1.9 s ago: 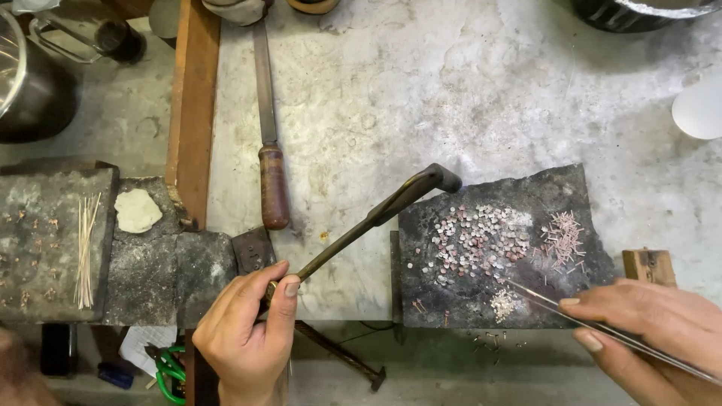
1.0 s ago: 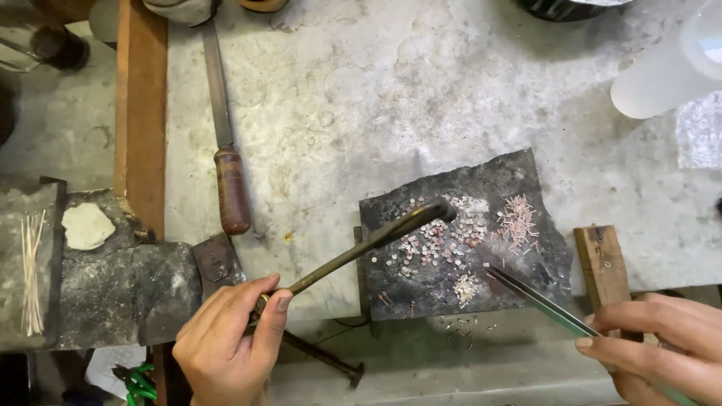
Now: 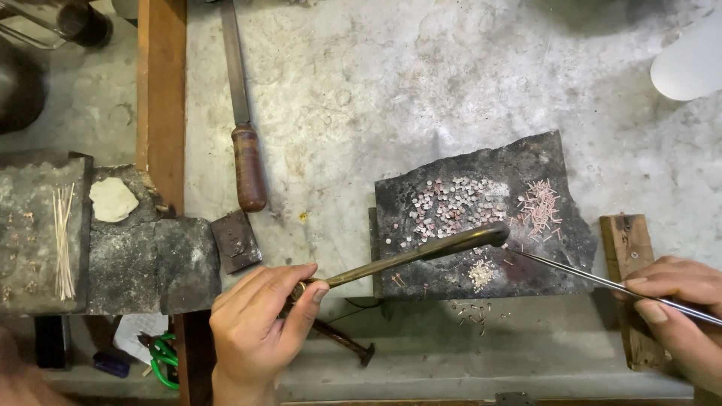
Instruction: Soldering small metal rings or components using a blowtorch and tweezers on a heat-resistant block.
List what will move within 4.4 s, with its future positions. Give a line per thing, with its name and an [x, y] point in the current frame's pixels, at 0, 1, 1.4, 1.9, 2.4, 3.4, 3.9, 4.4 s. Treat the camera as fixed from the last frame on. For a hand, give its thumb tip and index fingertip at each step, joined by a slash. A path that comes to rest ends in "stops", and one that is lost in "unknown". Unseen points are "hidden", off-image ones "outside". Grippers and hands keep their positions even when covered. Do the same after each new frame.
brass blowtorch: [390, 262] [363, 230] [392, 265] [376, 245] [367, 239] [380, 251] [382, 254] [384, 258]
long steel tweezers: [618, 288] [640, 300] [636, 300] [644, 331] [628, 333] [630, 328] stops
left hand: [326, 285]/[314, 272] [293, 267]/[285, 259] [328, 284]/[319, 273] [306, 275]/[295, 266] [295, 277]/[286, 263] [309, 279]/[299, 267] stops
right hand: [642, 302]/[626, 289] [640, 306]/[634, 288] [623, 304]/[617, 280] [615, 331]/[616, 305] [596, 331]/[592, 301] [612, 334]/[614, 315] stops

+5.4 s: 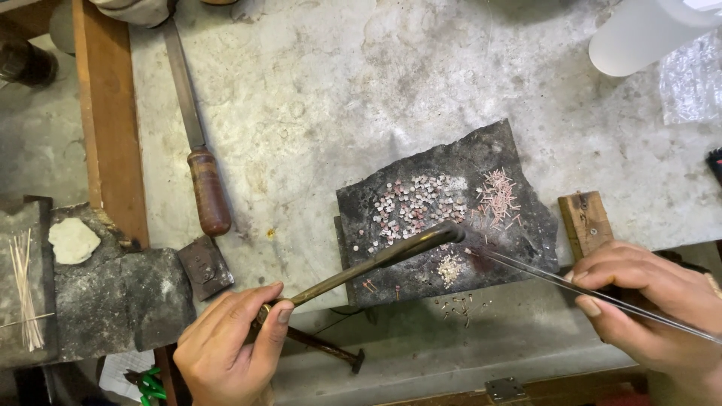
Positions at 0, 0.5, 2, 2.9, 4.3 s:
brass blowtorch: [357, 270] [356, 269] [356, 270] [367, 281] [371, 285]
left hand: [288, 299]/[277, 291] [288, 299]/[279, 289] [288, 299]/[277, 289] [299, 305]/[291, 295] [301, 307]/[295, 292]
right hand: [576, 299]/[578, 280] [573, 298]/[569, 278] [575, 301]/[575, 283] [590, 297]/[588, 280] [592, 293]/[594, 279]

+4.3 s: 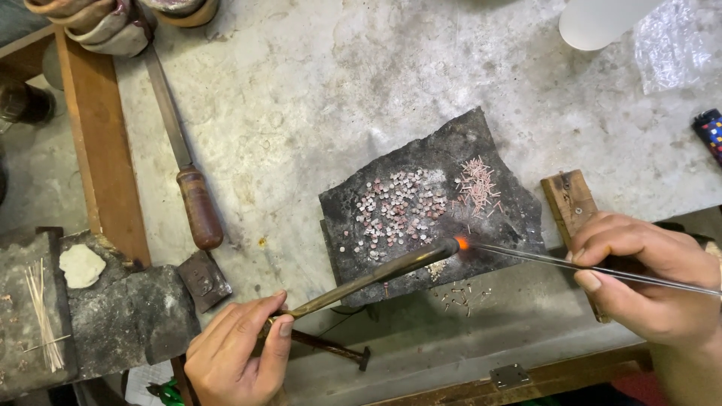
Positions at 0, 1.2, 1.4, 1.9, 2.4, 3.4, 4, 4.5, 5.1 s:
brass blowtorch: [357, 284] [342, 274] [351, 286] stops
left hand: [287, 311]/[282, 298] [272, 309]/[267, 295] [284, 313]/[279, 298] [288, 312]/[282, 297] [287, 312]/[284, 296] [291, 312]/[285, 297] [289, 311]/[285, 296] [293, 311]/[288, 296] [286, 312]/[280, 297]

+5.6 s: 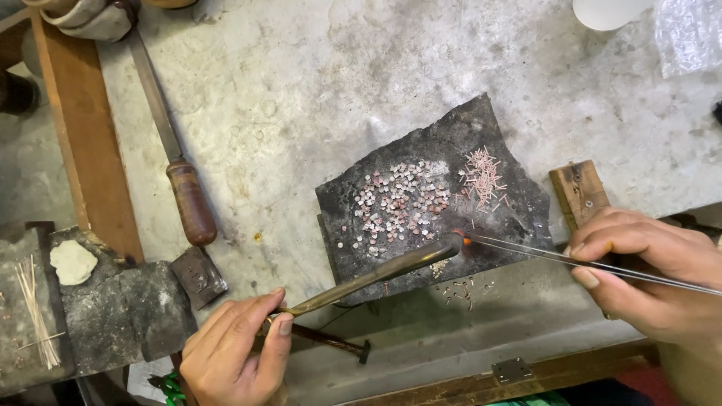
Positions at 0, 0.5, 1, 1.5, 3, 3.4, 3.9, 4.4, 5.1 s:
brass blowtorch: [355, 283] [355, 284] [350, 285] [355, 286] [349, 286] [345, 286] [334, 272] [336, 273] [313, 262]
left hand: [286, 310]/[280, 293] [286, 311]/[279, 294] [282, 312]/[275, 296] [286, 313]/[279, 295] [273, 315]/[270, 297] [269, 314]/[266, 297] [260, 312]/[254, 295] [262, 314]/[256, 297] [240, 314]/[236, 295]
right hand: [574, 268]/[579, 254] [574, 271]/[580, 256] [574, 271]/[579, 257] [573, 270]/[580, 258] [582, 270]/[589, 259] [589, 269]/[592, 258] [583, 269]/[586, 260] [574, 271]/[577, 256] [565, 274]/[569, 261]

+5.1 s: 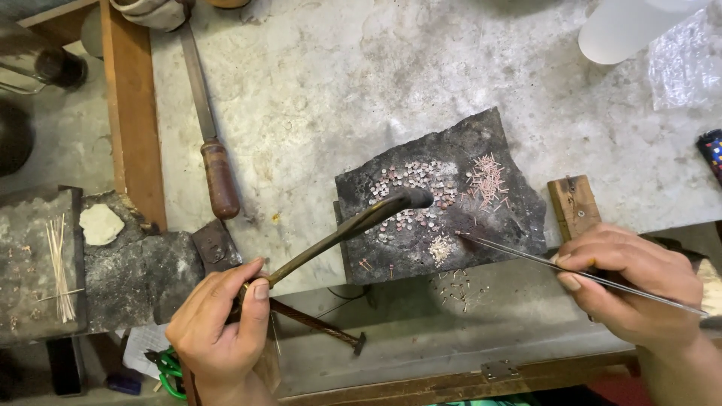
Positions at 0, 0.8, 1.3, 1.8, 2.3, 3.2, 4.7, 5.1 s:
brass blowtorch: [329, 241] [335, 260] [309, 246] [307, 249] [290, 266] [313, 292] [294, 289] [294, 290]
long steel tweezers: [582, 274] [597, 257] [640, 249] [629, 258] [494, 324] [482, 333] [478, 333] [472, 327]
tiny metal stud: [460, 233] [469, 228] [523, 243] [522, 257] [396, 264] [386, 260] stops
left hand: [260, 279]/[257, 263] [261, 297]/[256, 282] [242, 294]/[241, 278] [242, 293]/[242, 278] [222, 330]/[224, 308] [246, 353]/[242, 333] [232, 359]/[228, 340] [230, 359]/[225, 338]
right hand: [556, 274]/[561, 263] [582, 259]/[583, 246] [671, 242]/[636, 236] [667, 247]/[628, 245] [480, 334]/[481, 314] [468, 335]/[469, 316] [461, 334]/[457, 312] [455, 329]/[451, 310]

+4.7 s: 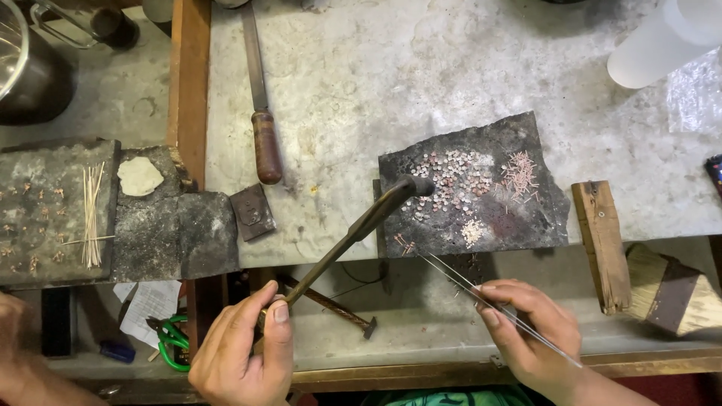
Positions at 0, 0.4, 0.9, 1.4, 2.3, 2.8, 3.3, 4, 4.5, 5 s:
brass blowtorch: [341, 247] [342, 247] [341, 246] [346, 245] [337, 244] [335, 245] [334, 244] [340, 245] [312, 257] [363, 248]
long steel tweezers: [503, 311] [499, 305] [408, 307] [484, 330] [466, 320] [481, 314] [469, 309] [501, 323] [682, 206] [635, 171]
left hand: [280, 303]/[273, 288] [278, 302]/[271, 285] [280, 301]/[270, 284] [287, 297]/[275, 285] [278, 300]/[267, 287] [275, 300]/[265, 288] [275, 299]/[263, 287] [280, 296]/[271, 284] [265, 318]/[253, 308] [323, 311]/[309, 296]
right hand: [485, 312]/[484, 291] [482, 306]/[479, 288] [391, 310]/[392, 291] [469, 333]/[474, 316] [451, 318]/[453, 305] [467, 315]/[473, 299] [456, 307]/[456, 298] [499, 337]/[502, 318] [700, 228]/[707, 216] [683, 191]/[700, 167]

